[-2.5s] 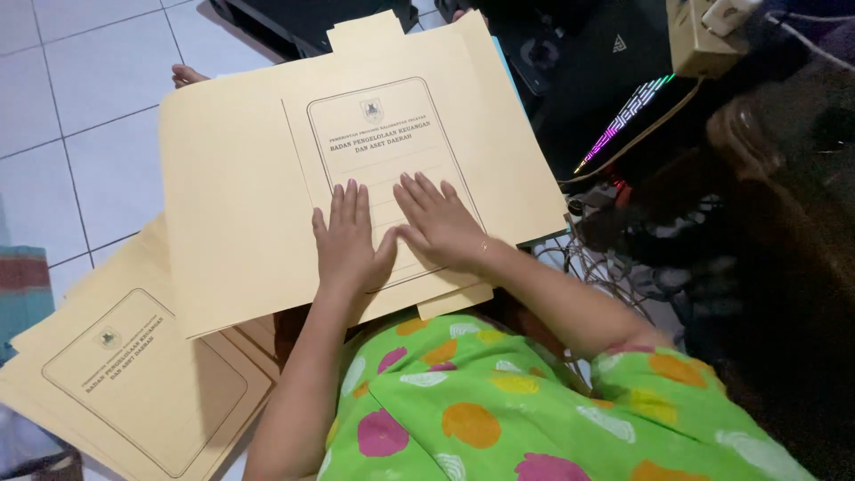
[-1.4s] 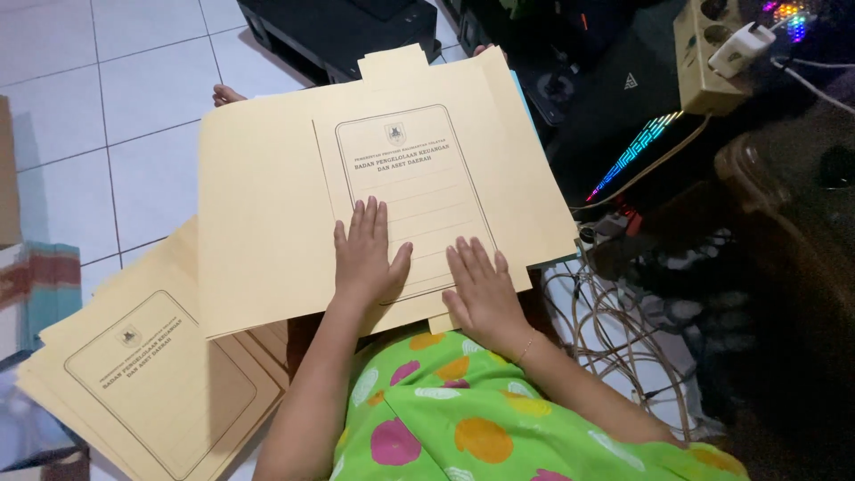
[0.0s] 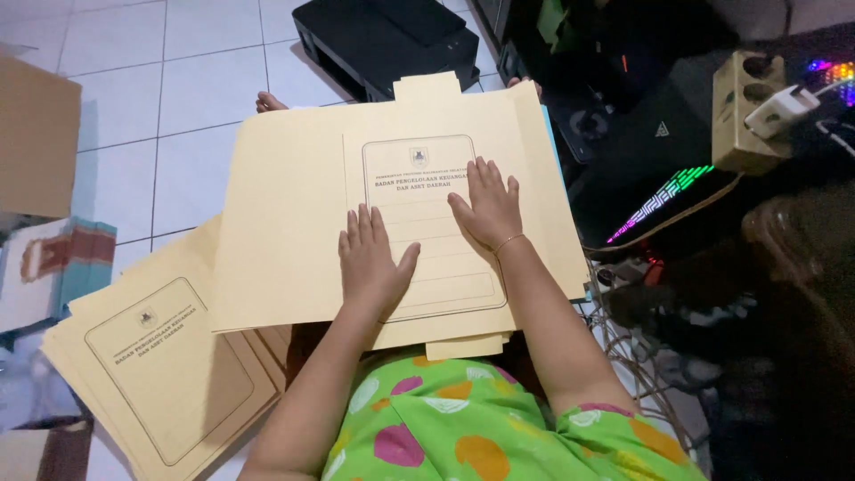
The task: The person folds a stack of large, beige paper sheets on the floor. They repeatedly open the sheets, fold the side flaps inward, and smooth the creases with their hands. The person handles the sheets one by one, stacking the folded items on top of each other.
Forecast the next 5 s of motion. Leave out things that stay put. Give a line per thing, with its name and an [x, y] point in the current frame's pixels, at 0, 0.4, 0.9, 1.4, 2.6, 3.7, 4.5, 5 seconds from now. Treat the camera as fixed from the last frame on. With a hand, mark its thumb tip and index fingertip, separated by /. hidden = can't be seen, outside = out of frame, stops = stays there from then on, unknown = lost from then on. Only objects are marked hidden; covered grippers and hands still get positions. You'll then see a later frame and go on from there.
beige printed paper folder: [430, 227] [431, 224] [434, 230] [430, 230] [433, 228] [426, 232] [259, 278] [106, 396]
left hand: [418, 242]/[375, 214] [458, 294]/[463, 255] [410, 159]/[371, 141] [424, 298]/[403, 257] [424, 296]/[390, 256] [404, 307]/[386, 269] [251, 385]/[232, 359] outside
right hand: [448, 193]/[469, 166] [450, 192]/[468, 166] [456, 192]/[466, 170] [455, 194]/[465, 171] [457, 196]/[465, 174] [479, 184]/[470, 175] [409, 325]/[393, 284] [222, 404]/[211, 392]

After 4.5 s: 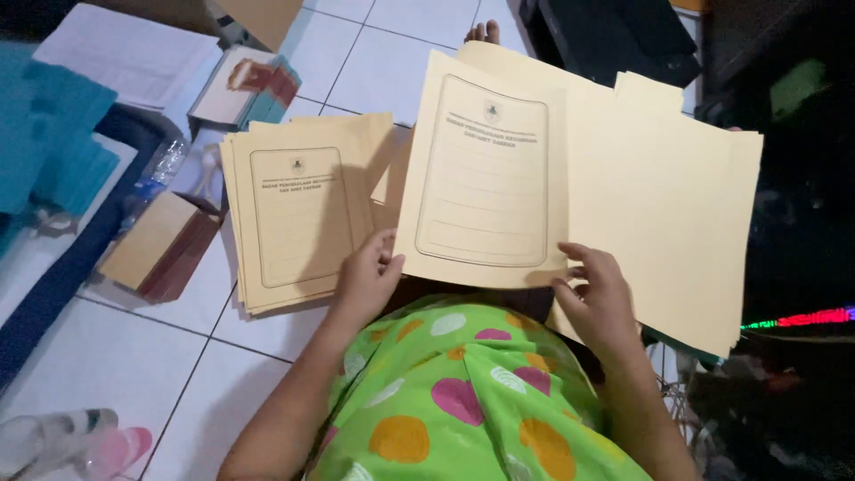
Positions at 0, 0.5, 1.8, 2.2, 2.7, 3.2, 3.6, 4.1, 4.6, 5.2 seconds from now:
beige printed paper folder: [486, 174] [291, 205] [329, 204] stops
beige printed paper folder: [628, 207] [628, 207] [580, 189] [569, 197] [566, 199] [562, 196] [560, 188] [565, 181] [561, 182] [557, 181]
left hand: [401, 259]/[394, 231] [233, 292]/[221, 280] [580, 238]/[560, 185] [568, 248]/[547, 199] [564, 247]/[543, 196] [568, 242]/[544, 194] [578, 228]/[549, 183] stops
right hand: [559, 285]/[564, 243] [351, 263]/[343, 249] [637, 263]/[678, 253] [656, 220]/[694, 212] [645, 247]/[679, 233] [636, 227]/[675, 218] [648, 203]/[677, 191] [680, 262]/[725, 242] [629, 189]/[664, 182] [671, 185]/[707, 168]

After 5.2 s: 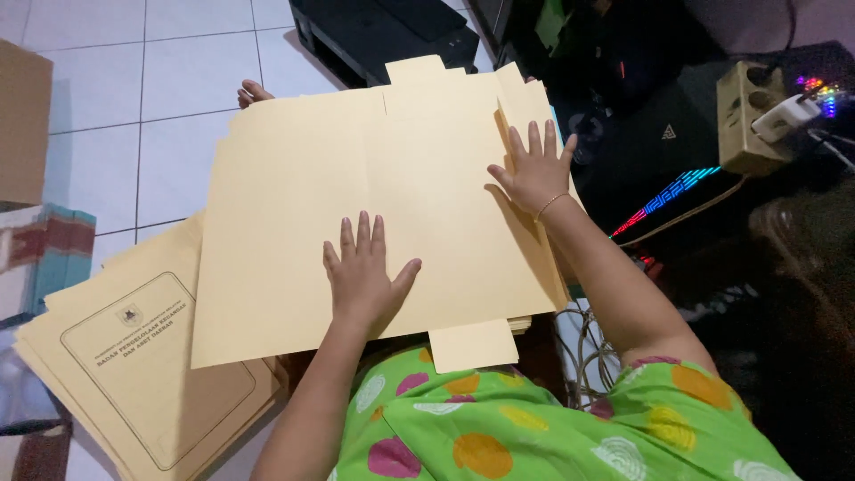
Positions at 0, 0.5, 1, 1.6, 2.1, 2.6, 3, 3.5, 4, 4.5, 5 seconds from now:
left hand: [421, 258]/[379, 224] [420, 258]/[379, 223] [420, 258]/[379, 223] [420, 256]/[379, 222] [421, 257]/[379, 222] [422, 257]/[381, 222] [421, 248]/[379, 215] [413, 140]/[375, 119] [432, 291]/[390, 255] [412, 150]/[375, 129] [422, 265]/[381, 233]
right hand: [489, 162]/[510, 132] [466, 174]/[493, 143] [485, 158]/[505, 135] [461, 130]/[487, 112] [505, 283]/[527, 243] [463, 131]/[488, 109] [501, 274]/[519, 234] [512, 306]/[518, 263] [512, 311]/[518, 263] [507, 351]/[516, 264] [499, 285]/[512, 256]

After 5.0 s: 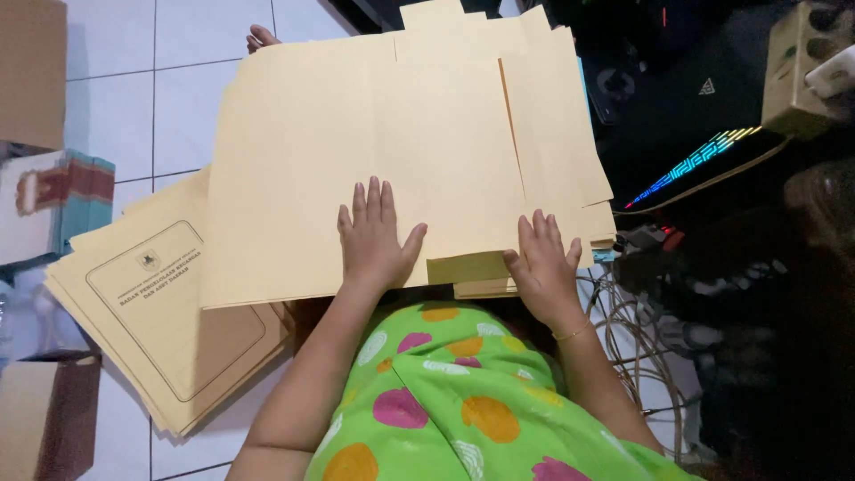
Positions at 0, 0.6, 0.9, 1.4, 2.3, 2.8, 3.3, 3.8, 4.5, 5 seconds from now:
beige printed paper folder: [398, 163] [400, 165] [400, 166] [397, 168] [407, 172] [408, 186] [413, 183] [412, 184] [390, 185] [380, 184]
left hand: [424, 223]/[385, 189] [424, 224]/[387, 190] [424, 224]/[387, 188] [409, 219]/[383, 187] [414, 150]/[385, 119] [422, 57]/[380, 47] [498, 105]/[472, 80] [466, 98]/[440, 68] [323, 283]/[268, 256] [130, 311]/[169, 259]
right hand: [503, 247]/[521, 218] [506, 306]/[519, 223] [469, 256]/[520, 201] [419, 254]/[423, 214] [459, 253]/[474, 208] [459, 264]/[475, 218] [462, 263]/[478, 215] [461, 264]/[477, 215] [470, 275]/[485, 221] [518, 234]/[532, 199]

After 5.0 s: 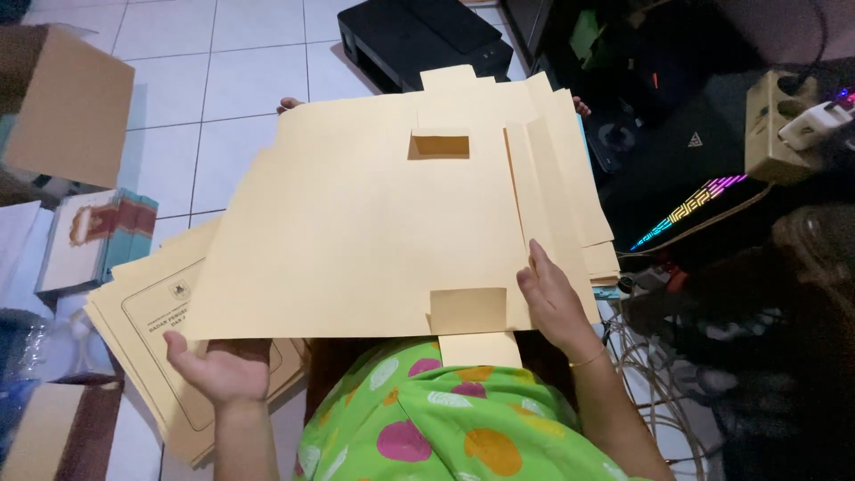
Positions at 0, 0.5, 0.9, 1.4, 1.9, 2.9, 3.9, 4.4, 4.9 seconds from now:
beige printed paper folder: [398, 224] [406, 224] [406, 223] [419, 218] [467, 226] stops
left hand: [173, 331]/[208, 287] [274, 307]/[248, 274] [305, 271]/[188, 272] [317, 269]/[216, 256] [455, 289]/[398, 221] [484, 290]/[456, 244] [442, 248]/[431, 221] stops
right hand: [522, 271]/[535, 240] [487, 293]/[518, 248] [487, 293]/[514, 254] [487, 293]/[514, 255] [505, 288]/[532, 245] [479, 141]/[506, 125] [458, 193]/[463, 167] [510, 210]/[531, 185] [468, 289]/[473, 253]

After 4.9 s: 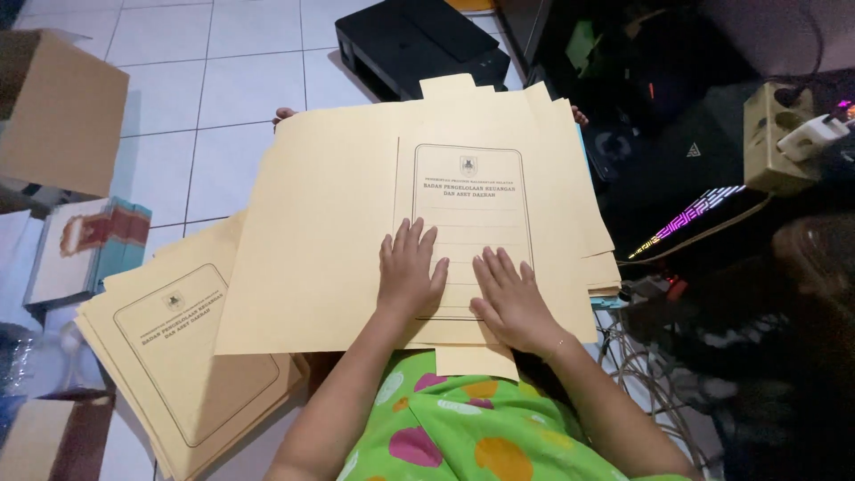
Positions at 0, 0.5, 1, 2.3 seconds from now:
left hand: [445, 260]/[434, 232] [446, 259]/[433, 232] [446, 259]/[434, 232] [440, 161]/[397, 142]
right hand: [471, 298]/[475, 262] [485, 158]/[510, 141] [505, 295]/[522, 265] [503, 182]/[525, 160]

